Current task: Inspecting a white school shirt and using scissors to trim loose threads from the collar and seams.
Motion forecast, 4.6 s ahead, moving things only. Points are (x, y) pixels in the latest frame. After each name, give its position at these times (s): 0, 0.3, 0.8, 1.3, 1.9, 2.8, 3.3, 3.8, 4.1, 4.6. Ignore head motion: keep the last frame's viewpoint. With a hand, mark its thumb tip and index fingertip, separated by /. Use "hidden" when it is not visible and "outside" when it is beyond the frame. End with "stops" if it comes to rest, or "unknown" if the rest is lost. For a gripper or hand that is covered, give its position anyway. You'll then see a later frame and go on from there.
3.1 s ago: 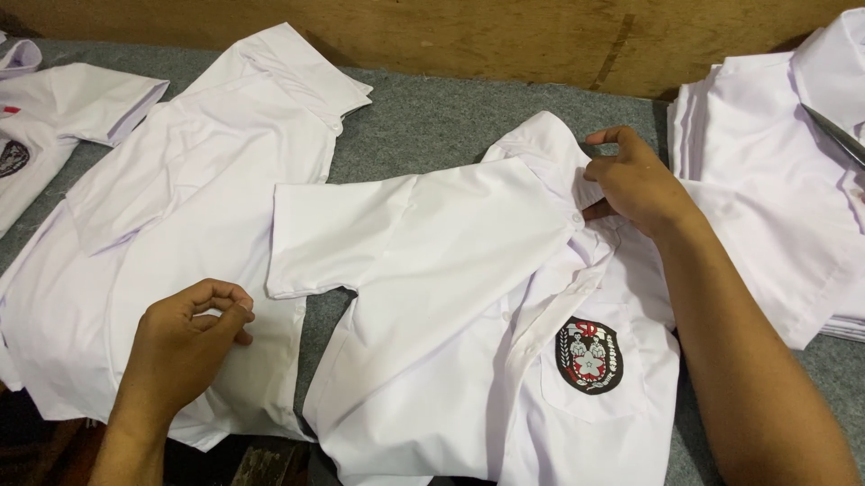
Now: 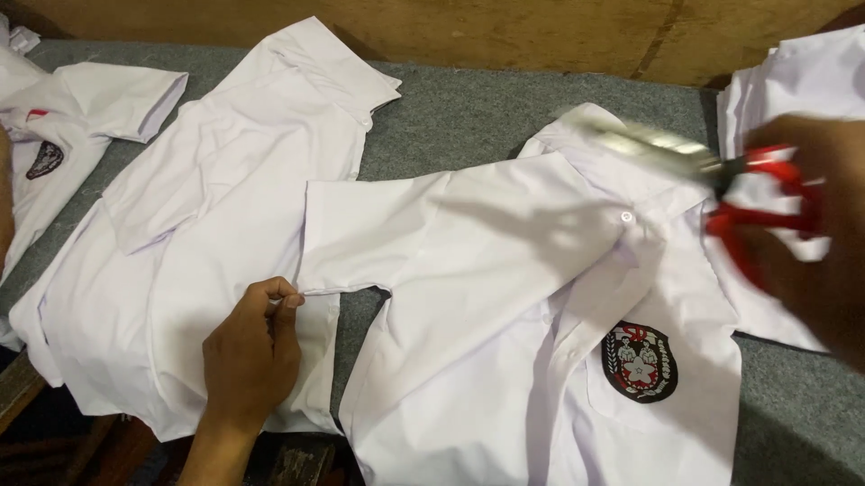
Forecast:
white school shirt with crest pocket: (547, 324) (544, 372) (536, 379) (536, 374) (541, 372) (535, 363) stops
red-handled scissors: (716, 173) (413, 262) (366, 277) (367, 276) (373, 276) stops
right hand: (717, 228)/(756, 142) (469, 260)/(439, 236) (421, 257)/(397, 254) (427, 266)/(386, 242) (431, 267)/(390, 244) (431, 256)/(385, 240) (431, 252)/(388, 239) (428, 259)/(390, 242) (440, 260)/(395, 239) (440, 260)/(391, 242)

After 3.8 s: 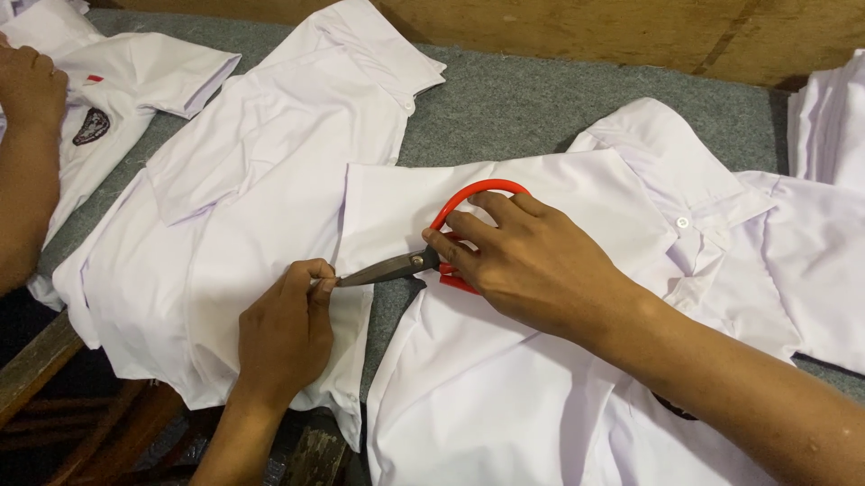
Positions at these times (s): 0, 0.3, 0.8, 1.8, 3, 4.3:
red-handled scissors: (423, 261) (429, 256) (428, 259) (475, 249) (432, 262) (419, 263)
left hand: (321, 282)/(325, 281) (320, 282)/(324, 283) (324, 284)/(327, 283) (311, 263)/(313, 242) (323, 259)/(333, 254) (319, 258)/(330, 258)
right hand: (474, 251)/(436, 230) (485, 252)/(441, 227) (485, 253)/(437, 230) (500, 279)/(486, 234) (488, 263)/(451, 251) (485, 262)/(437, 253)

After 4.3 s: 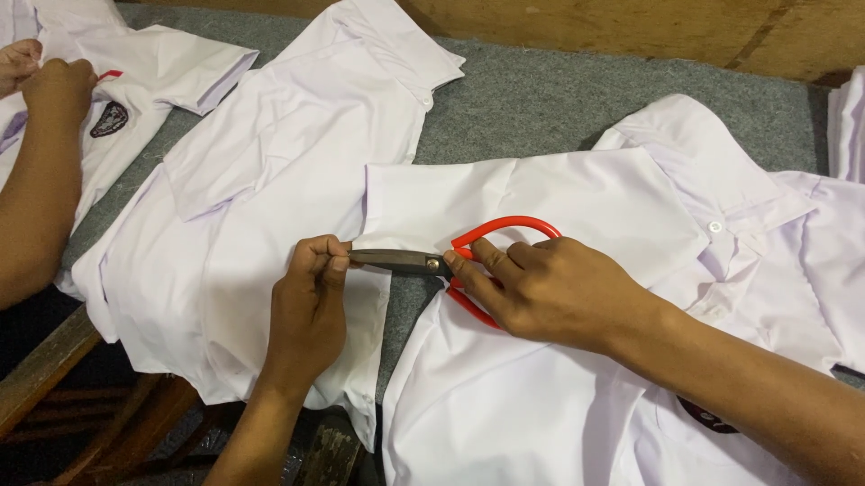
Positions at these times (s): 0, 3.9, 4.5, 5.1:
white school shirt with crest pocket: (595, 375) (622, 318) (598, 320) (606, 321)
red-handled scissors: (439, 265) outside outside outside
left hand: (337, 257)/(347, 258) (438, 147)/(438, 138) (413, 143)/(431, 114) (532, 141)/(531, 152)
right hand: (507, 265)/(459, 255) outside outside (851, 123)/(838, 166)

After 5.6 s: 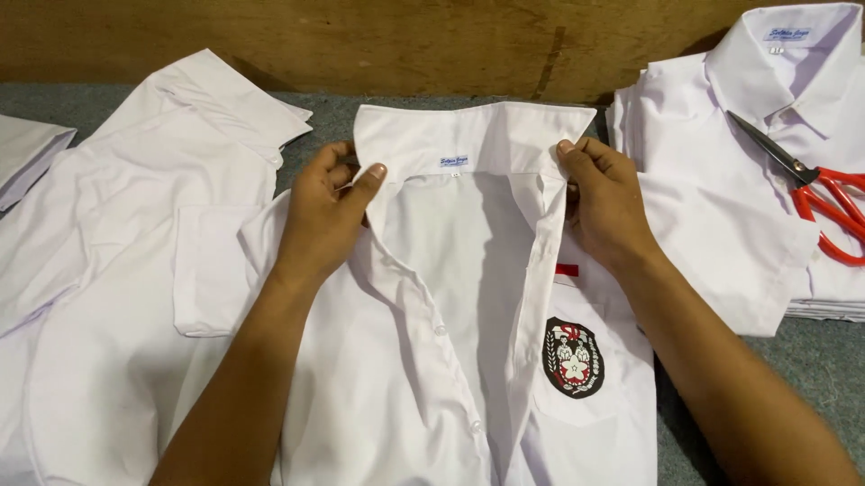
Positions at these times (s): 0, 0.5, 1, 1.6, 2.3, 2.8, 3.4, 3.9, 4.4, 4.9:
left hand: (383, 167)/(374, 150) (442, 235)/(447, 195) (448, 245)/(454, 188) (459, 243)/(468, 205) (342, 174)/(355, 174) (314, 130)/(320, 134) (408, 150)/(391, 102) (434, 169)/(417, 146) (399, 161)/(402, 139) (373, 172)/(387, 148)
right hand: (566, 146)/(564, 172) (495, 209)/(493, 177) (485, 202)/(510, 134) (464, 157)/(475, 119) (489, 145)/(493, 148) (488, 147)/(492, 150) (493, 147)/(492, 146) (504, 160)/(512, 130) (543, 153)/(544, 129) (602, 127)/(603, 110)

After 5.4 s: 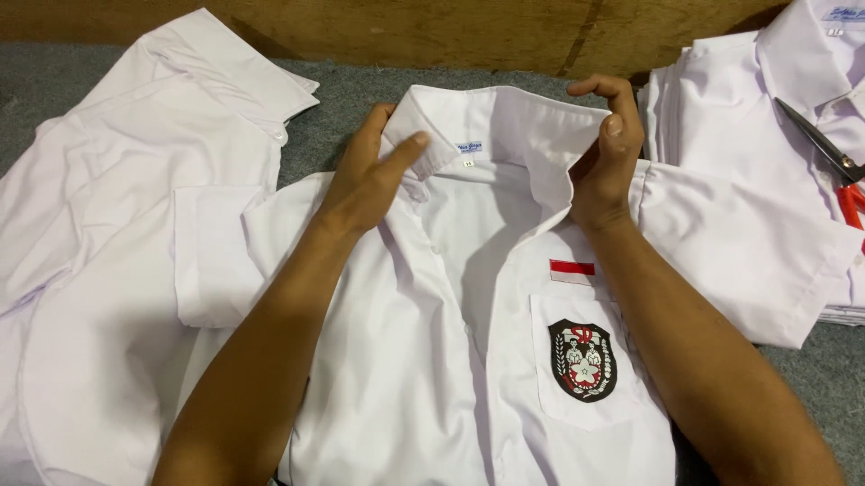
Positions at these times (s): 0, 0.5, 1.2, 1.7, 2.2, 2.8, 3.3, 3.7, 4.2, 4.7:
left hand: (424, 134)/(417, 128) (420, 125)/(420, 113) (421, 150)/(417, 92) (414, 137)/(421, 118) (429, 167)/(453, 123) (417, 163)/(413, 116) (402, 123)/(409, 103) (447, 161)/(422, 88) (454, 191)/(470, 154) (456, 166)/(412, 102)
right hand: (613, 122)/(576, 93) (553, 141)/(551, 91) (519, 149)/(531, 92) (512, 164)/(490, 149) (475, 177)/(501, 89) (504, 136)/(518, 109) (461, 211)/(450, 192) (476, 163)/(515, 186) (644, 44)/(601, 96) (715, 47)/(635, 101)

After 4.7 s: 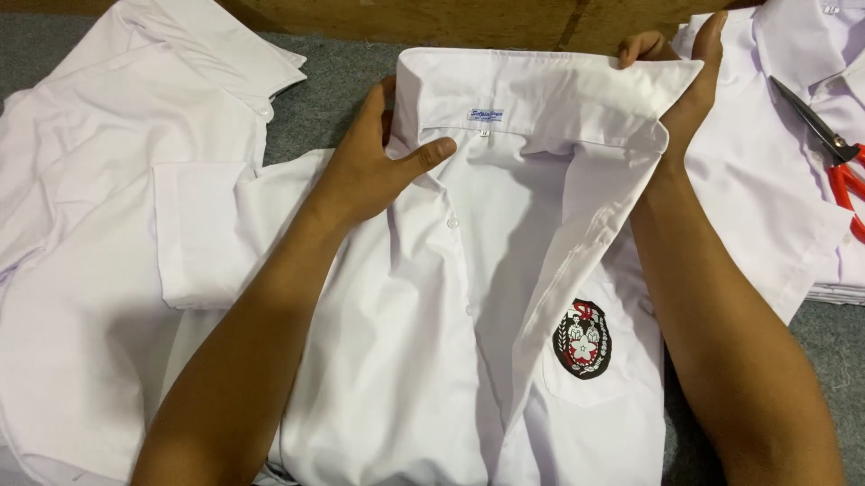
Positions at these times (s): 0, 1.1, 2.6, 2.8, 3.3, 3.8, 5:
left hand: (449, 142)/(404, 77) (365, 77)/(387, 109) (400, 96)/(404, 95) (405, 100)/(431, 77) (456, 197)/(436, 101) (476, 232)/(482, 127) (483, 197)/(466, 228)
right hand: (716, 16)/(633, 76) (726, 22)/(642, 80) (696, 16)/(608, 67) (582, 88)/(558, 49) (559, 104)/(556, 96) (519, 85)/(529, 70) (524, 106)/(516, 101)

